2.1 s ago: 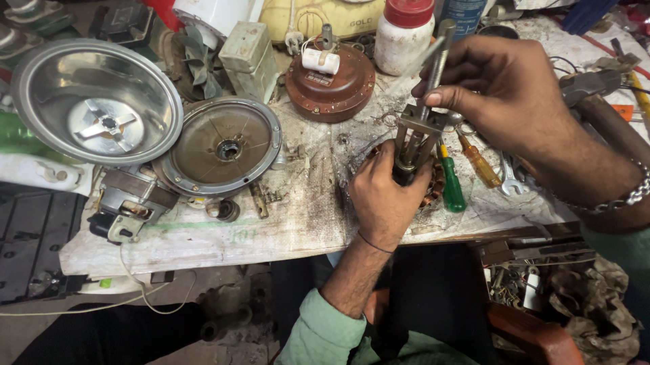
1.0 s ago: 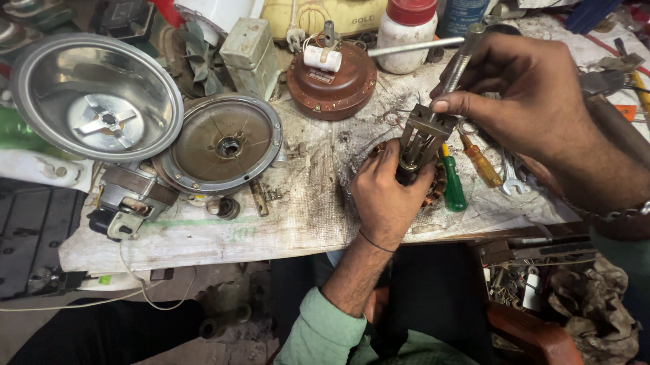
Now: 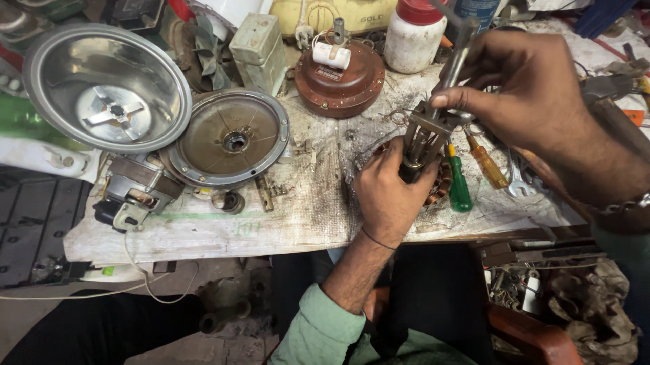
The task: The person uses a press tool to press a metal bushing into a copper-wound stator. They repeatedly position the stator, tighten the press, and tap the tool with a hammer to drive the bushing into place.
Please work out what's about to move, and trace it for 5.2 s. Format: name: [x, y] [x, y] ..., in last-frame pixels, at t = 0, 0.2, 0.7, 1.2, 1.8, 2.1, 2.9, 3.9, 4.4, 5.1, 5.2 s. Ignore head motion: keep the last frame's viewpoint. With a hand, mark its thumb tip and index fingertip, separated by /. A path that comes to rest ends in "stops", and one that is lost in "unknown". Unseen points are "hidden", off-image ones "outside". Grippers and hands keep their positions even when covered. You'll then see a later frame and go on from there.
left hand: [434, 161]/[408, 140] [434, 160]/[408, 140] [433, 159]/[406, 139] [433, 160]/[405, 140] [434, 162]/[409, 144] [436, 163]/[409, 140] [435, 162]/[410, 134] [427, 165]/[417, 152] [434, 164]/[412, 159] [439, 159]/[416, 161] [437, 155]/[417, 157]
right hand: [439, 98]/[450, 75] [443, 88]/[446, 62] [442, 99]/[453, 78] [450, 100]/[449, 84] [448, 109]/[454, 96] [461, 111]/[450, 98] [460, 88]/[450, 76] [443, 88]/[444, 76] [435, 97]/[434, 66] [441, 127]/[440, 76] [443, 125]/[443, 73]

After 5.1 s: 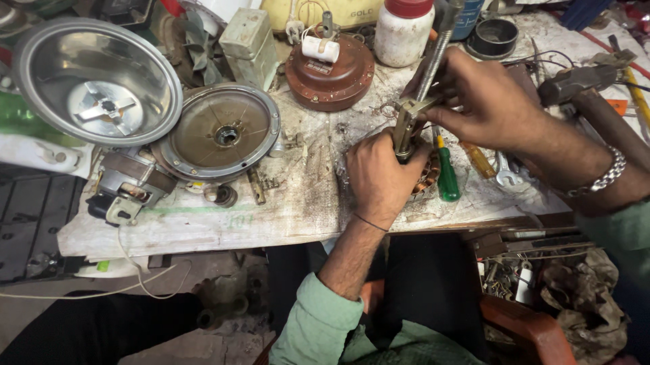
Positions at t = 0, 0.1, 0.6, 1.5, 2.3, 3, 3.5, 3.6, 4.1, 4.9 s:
metal screw press (puller) with T-handle: [414, 105] [415, 105] [408, 107] [403, 112] [406, 120] [422, 125] [422, 132] [416, 136] [411, 138] [409, 139]
copper-wound stator: [399, 168] [400, 166] [398, 168] [399, 168] [397, 169] [380, 160] stops
left hand: [425, 148]/[403, 151] [423, 145]/[404, 146] [418, 153]/[404, 153] [420, 155]/[407, 151] [422, 154]/[405, 150] [411, 152]/[401, 142] [411, 156]/[396, 140] [411, 156]/[395, 138] [406, 154]/[393, 138] [410, 160]/[394, 138]
right hand: [426, 116]/[424, 65] [428, 114]/[426, 63] [422, 111]/[418, 69] [419, 122]/[420, 74] [442, 130]/[451, 61] [502, 115]/[475, 26] [488, 118]/[446, 9] [487, 112]/[443, 21] [482, 99]/[442, 58] [505, 174]/[451, 105]

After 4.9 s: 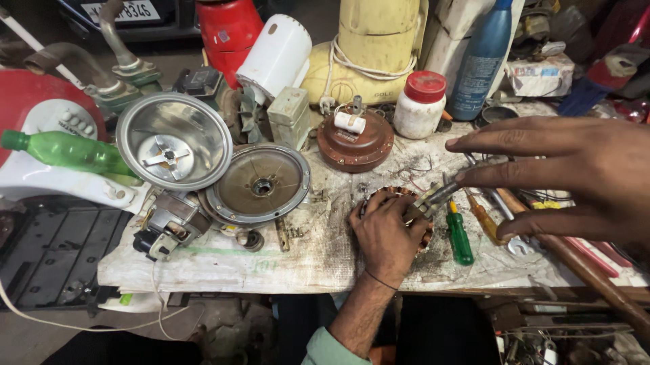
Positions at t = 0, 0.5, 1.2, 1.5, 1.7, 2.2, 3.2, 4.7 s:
metal screw press (puller) with T-handle: [427, 204] [425, 205] [447, 190] [455, 192] [462, 193] [478, 207] [470, 191] [482, 209]
copper-wound stator: [395, 220] [395, 220] [379, 199] [381, 196] [386, 195] [394, 197] [395, 181] [408, 187]
left hand: [426, 222]/[412, 202] [428, 223]/[411, 205] [414, 208]/[406, 189] [409, 196]/[403, 189] [412, 198]/[409, 193] [424, 209]/[424, 199] [427, 203]/[422, 176] [432, 208]/[439, 191]
right hand: [511, 241]/[463, 180] [510, 228]/[461, 170] [534, 212]/[525, 164] [535, 212]/[531, 172] [545, 214]/[547, 175] [580, 189]/[570, 210] [596, 202]/[549, 181] [555, 233]/[554, 214]

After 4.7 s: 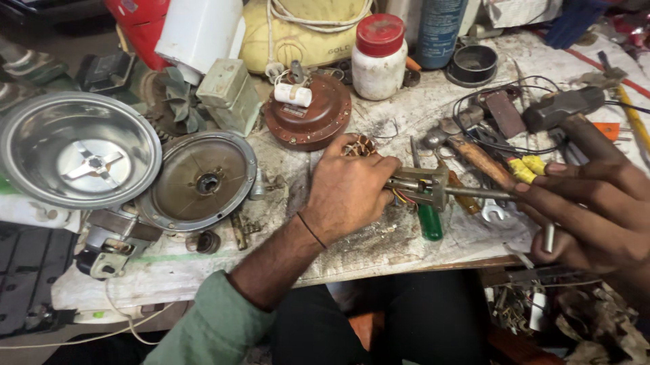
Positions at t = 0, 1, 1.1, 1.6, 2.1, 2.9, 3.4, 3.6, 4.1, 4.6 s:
metal screw press (puller) with T-handle: [439, 189] [442, 193] [442, 200] [441, 205] [440, 201] [443, 203] [438, 186] stops
copper-wound stator: [355, 170] [355, 173] [355, 175] [356, 176] [351, 175] [351, 176] [344, 174] stops
left hand: [385, 192]/[390, 171] [392, 195]/[398, 171] [390, 190]/[395, 174] [389, 190]/[391, 175] [389, 205]/[393, 180] [387, 212]/[382, 179] [384, 203]/[375, 173] stops
right hand: [522, 210]/[518, 190] [525, 236]/[518, 189] [525, 241]/[512, 194] [531, 250]/[525, 211] [531, 244]/[525, 204] [549, 264]/[541, 202] [568, 215]/[540, 177] [568, 214]/[541, 176] [566, 207]/[541, 172] [556, 202]/[542, 174]

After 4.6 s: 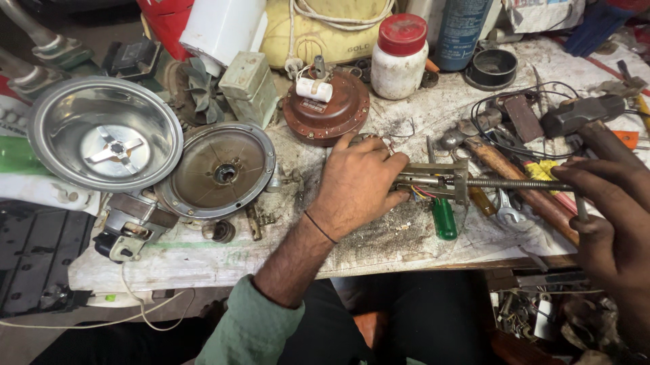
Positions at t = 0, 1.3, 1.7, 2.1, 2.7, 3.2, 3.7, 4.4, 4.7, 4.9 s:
metal screw press (puller) with T-handle: [460, 181] [461, 174] [465, 181] [458, 185] [456, 188] [455, 207] [456, 184] [452, 171] stops
copper-wound stator: [364, 170] [370, 167] [372, 168] [371, 170] [370, 170] [368, 176] [365, 177] [371, 184] stops
left hand: [405, 200]/[396, 169] [413, 194]/[417, 156] [416, 199]/[421, 162] [410, 201]/[416, 165] [412, 192]/[414, 170] [409, 200]/[411, 181] [412, 205]/[410, 167] [349, 198]/[351, 92] [341, 192]/[355, 91] [342, 190]/[363, 95]
right hand: [580, 202]/[567, 175] [596, 189]/[569, 165] [572, 196]/[567, 176] [563, 209]/[561, 200] [552, 208]/[531, 189] [552, 240]/[531, 210] [578, 209]/[531, 176] [567, 184]/[523, 156] [568, 183]/[525, 156] [571, 187]/[522, 156]

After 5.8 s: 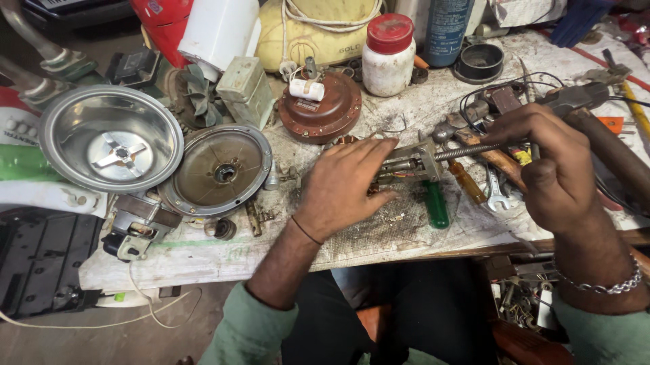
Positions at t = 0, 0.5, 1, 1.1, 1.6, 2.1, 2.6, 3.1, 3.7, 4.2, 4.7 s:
metal screw press (puller) with T-handle: [430, 159] [450, 142] [459, 143] [459, 143] [457, 143] [453, 144] [448, 144] [448, 145] [445, 147] [423, 166] [416, 178]
copper-wound stator: [348, 172] [351, 171] [361, 169] [361, 169] [359, 170] [357, 171] [353, 171] [352, 172] [353, 173] [346, 176] [341, 185]
left hand: [397, 198]/[391, 134] [398, 207]/[371, 111] [408, 201]/[386, 107] [407, 200]/[386, 108] [403, 199]/[383, 112] [401, 199]/[379, 112] [396, 200]/[373, 114] [392, 201]/[372, 116] [383, 206]/[364, 124] [382, 210]/[362, 147] [403, 217]/[381, 139]
right hand: [541, 169]/[498, 145] [562, 110]/[514, 124] [561, 103]/[515, 116] [560, 103]/[515, 116] [563, 100]/[519, 113] [550, 108]/[516, 114] [547, 112]/[521, 113] [552, 119]/[531, 114] [545, 130]/[532, 114] [525, 153]/[522, 132] [517, 170]/[515, 139]

